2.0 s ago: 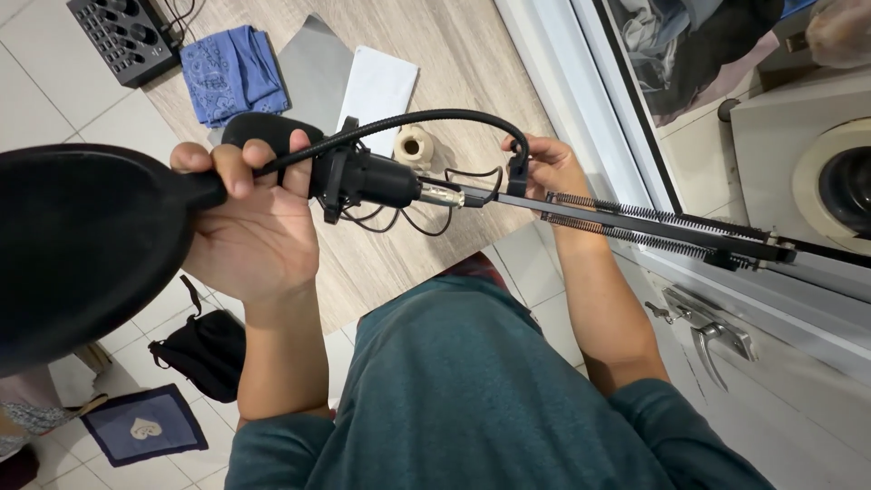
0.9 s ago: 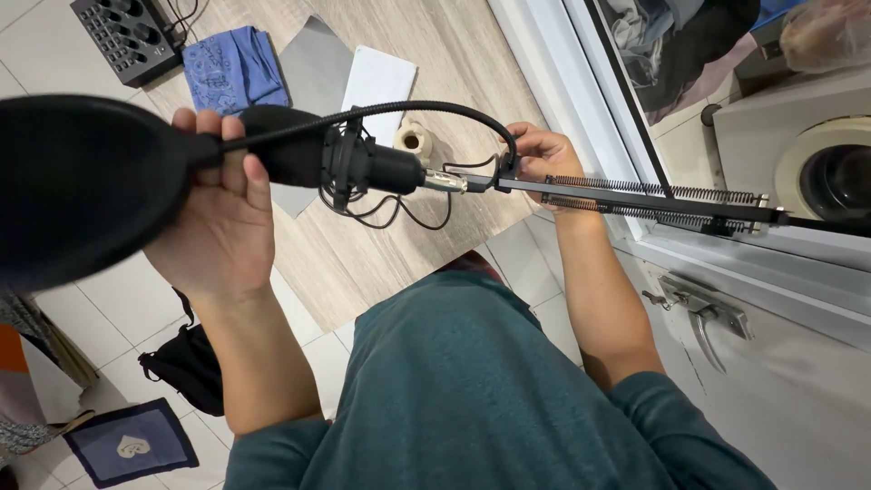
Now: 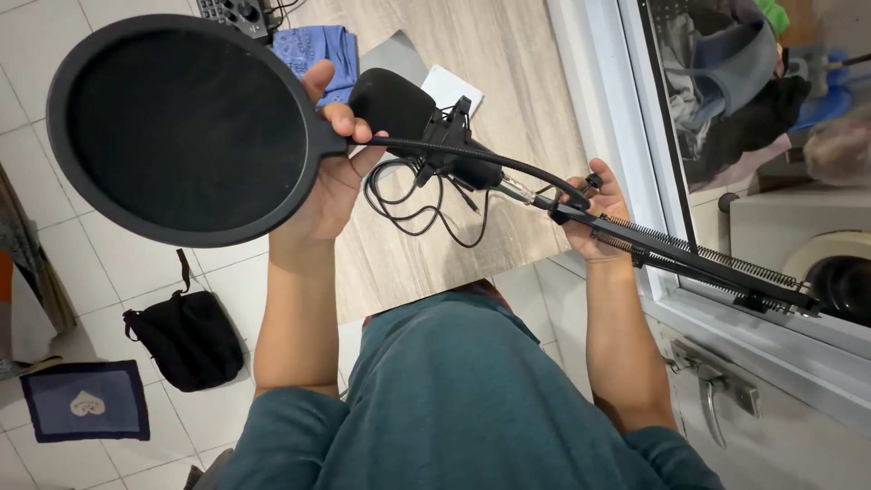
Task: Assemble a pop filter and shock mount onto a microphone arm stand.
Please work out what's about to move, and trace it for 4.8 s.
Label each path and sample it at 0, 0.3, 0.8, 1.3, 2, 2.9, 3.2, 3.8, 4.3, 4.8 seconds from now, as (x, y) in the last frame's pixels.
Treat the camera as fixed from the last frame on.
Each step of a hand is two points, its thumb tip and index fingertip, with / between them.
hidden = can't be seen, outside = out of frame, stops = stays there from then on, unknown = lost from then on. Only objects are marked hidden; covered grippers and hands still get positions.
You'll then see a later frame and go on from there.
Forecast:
black round pop filter with gooseneck and clamp: (184, 131) (183, 108) (186, 85) (276, 89) (356, 99) (394, 135) (391, 130) (364, 120) (365, 101) (361, 101)
left hand: (297, 126)/(325, 74) (324, 128)/(322, 87) (245, 125)/(336, 83) (312, 145)/(396, 134) (323, 124)/(280, 79) (385, 189)/(350, 141) (381, 192)/(340, 133) (363, 197)/(290, 149) (383, 214)/(371, 176) (294, 141)/(299, 125)
right hand: (605, 207)/(596, 163) (593, 195)/(592, 184) (601, 193)/(589, 177) (594, 203)/(596, 183) (602, 204)/(596, 194) (596, 200)/(591, 188) (601, 199)/(594, 186) (593, 188)/(587, 161) (599, 190)/(589, 162) (605, 191)/(592, 165)

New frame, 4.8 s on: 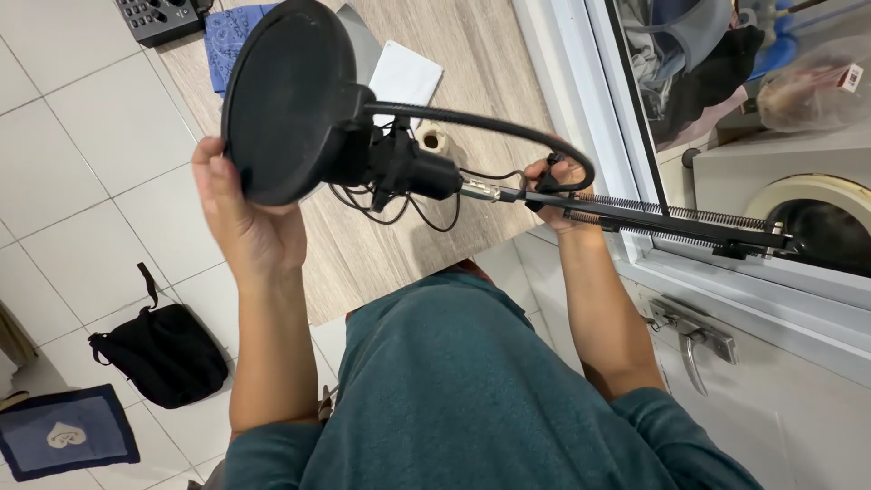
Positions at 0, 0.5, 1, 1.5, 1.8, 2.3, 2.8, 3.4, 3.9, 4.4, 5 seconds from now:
black round pop filter with gooseneck and clamp: (290, 102) (300, 95) (297, 128) (301, 129) (300, 126) (251, 58) (211, 60) (201, 83) (151, 103) (248, 42) (250, 163)
left hand: (216, 157)/(221, 137) (238, 157)/(225, 155) (228, 194)/(223, 198) (228, 207)/(231, 206) (247, 210)/(236, 215) (165, 162)/(168, 164) (126, 147)/(116, 140) (173, 192)/(120, 182) (471, 172)/(470, 116) (525, 113)/(537, 92) (537, 167)/(547, 156)
right hand: (562, 165)/(547, 139) (565, 146)/(545, 139) (570, 162)/(548, 155) (565, 176)/(551, 163) (572, 185)/(553, 170) (584, 150)/(554, 142) (597, 142)/(548, 130) (581, 148)/(544, 152) (565, 167)/(523, 163) (547, 145)/(513, 127) (551, 152)/(519, 148)

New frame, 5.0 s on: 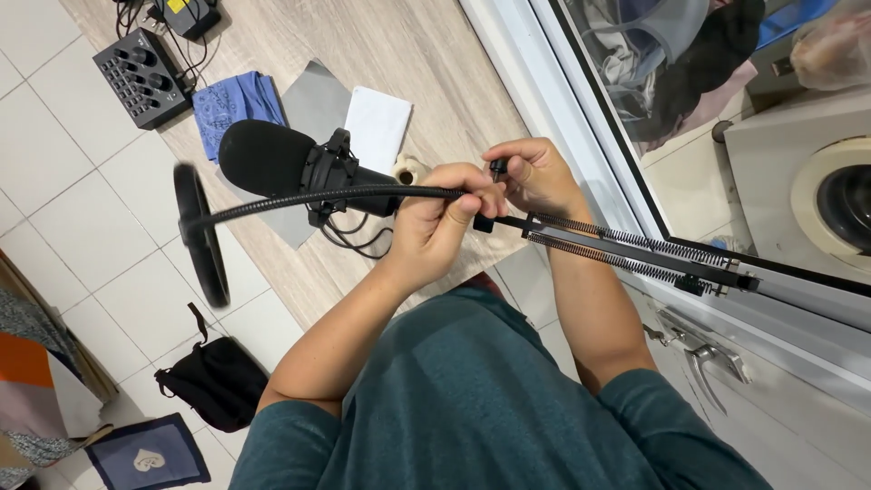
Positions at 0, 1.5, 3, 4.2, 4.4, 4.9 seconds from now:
black round pop filter with gooseneck and clamp: (201, 234) (204, 295) (278, 355) (228, 264) (230, 262) (245, 259)
left hand: (475, 198)/(485, 184) (402, 410)/(418, 354) (365, 300)/(380, 299) (373, 265)/(385, 256) (318, 254)/(322, 240) (253, 283)/(281, 268)
right hand: (517, 161)/(489, 159) (432, 316)/(427, 296) (445, 269)/(463, 237) (459, 254)/(460, 236) (466, 251)/(469, 234) (452, 245)/(465, 229)

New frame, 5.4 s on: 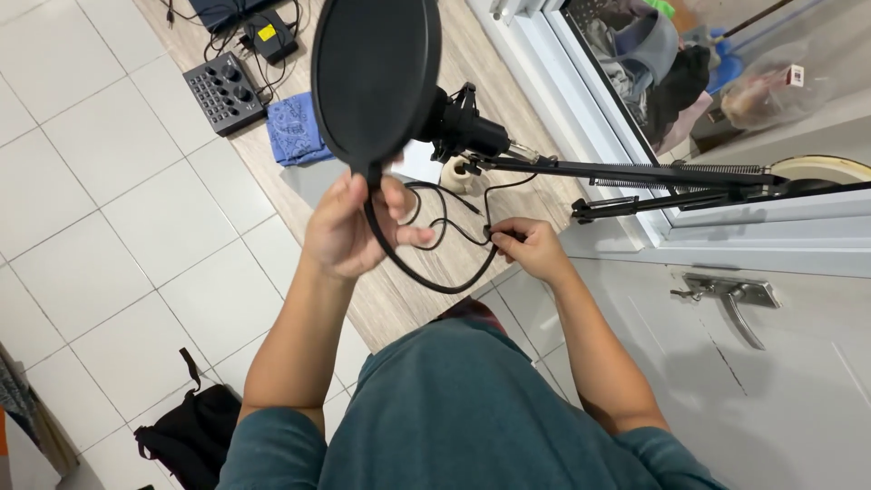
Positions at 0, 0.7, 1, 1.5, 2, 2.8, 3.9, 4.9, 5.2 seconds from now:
black round pop filter with gooseneck and clamp: (376, 75) (229, 163) (234, 213) (226, 124) (216, 90) (151, 154) (135, 191) (322, 33) (344, 34)
left hand: (357, 181)/(398, 165) (268, 170)/(280, 151) (303, 166)/(309, 156) (325, 96)/(337, 95) (292, 98)/(313, 92) (176, 169)/(209, 175) (359, 170)/(410, 187) (456, 90)/(491, 117) (447, 98)/(486, 126)
right hand: (495, 237)/(492, 233) (580, 214)/(567, 204) (591, 199)/(577, 185) (562, 201)/(569, 178) (558, 207)/(558, 183) (549, 224)/(524, 189) (563, 196)/(522, 194) (548, 216)/(546, 205) (540, 214)/(544, 202)

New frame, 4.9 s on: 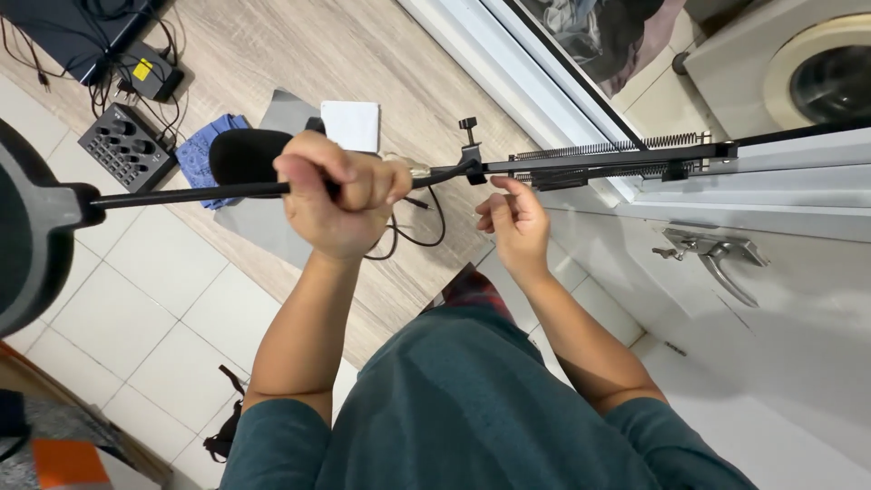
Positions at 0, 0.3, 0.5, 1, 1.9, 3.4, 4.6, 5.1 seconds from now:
black round pop filter with gooseneck and clamp: (27, 225) (56, 211) (55, 201) (76, 169) (97, 146) (84, 151) (86, 170) (86, 143)
left hand: (276, 167)/(340, 175) (273, 176)/(339, 185) (265, 169)/(332, 180) (270, 147)/(338, 168) (274, 132)/(345, 148) (275, 138)/(341, 146) (283, 135)/(348, 145) (283, 135)/(349, 145)
right hand: (495, 197)/(492, 182) (484, 201)/(487, 182) (484, 204)/(492, 184) (522, 167)/(510, 164) (486, 95)/(462, 119) (493, 121)/(468, 118) (468, 138)/(501, 150) (490, 100)/(472, 125)

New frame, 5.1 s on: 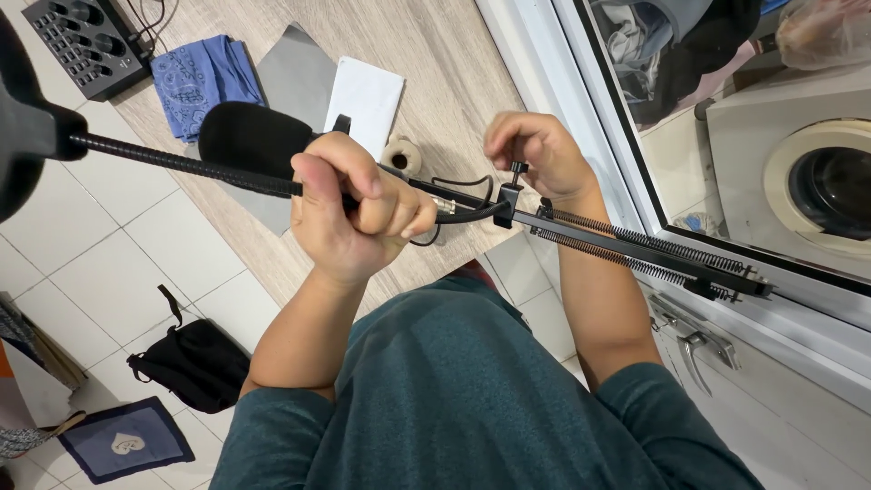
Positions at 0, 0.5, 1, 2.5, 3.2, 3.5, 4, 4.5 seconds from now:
black round pop filter with gooseneck and clamp: (24, 125) (18, 118) (11, 110) (20, 109) (22, 98) (21, 100) (21, 92) (24, 103)
left hand: (290, 165)/(366, 193) (284, 165)/(359, 188) (322, 167)/(394, 180) (346, 157)/(405, 185) (336, 158)/(397, 180) (339, 157)/(401, 186) (341, 154)/(402, 183) (333, 157)/(397, 184)
right hand: (530, 144)/(500, 153) (505, 177)/(498, 178) (485, 150)/(505, 176) (514, 175)/(498, 177) (519, 178)/(496, 170) (524, 173)/(490, 159) (506, 175)/(500, 172) (513, 168)/(485, 158)

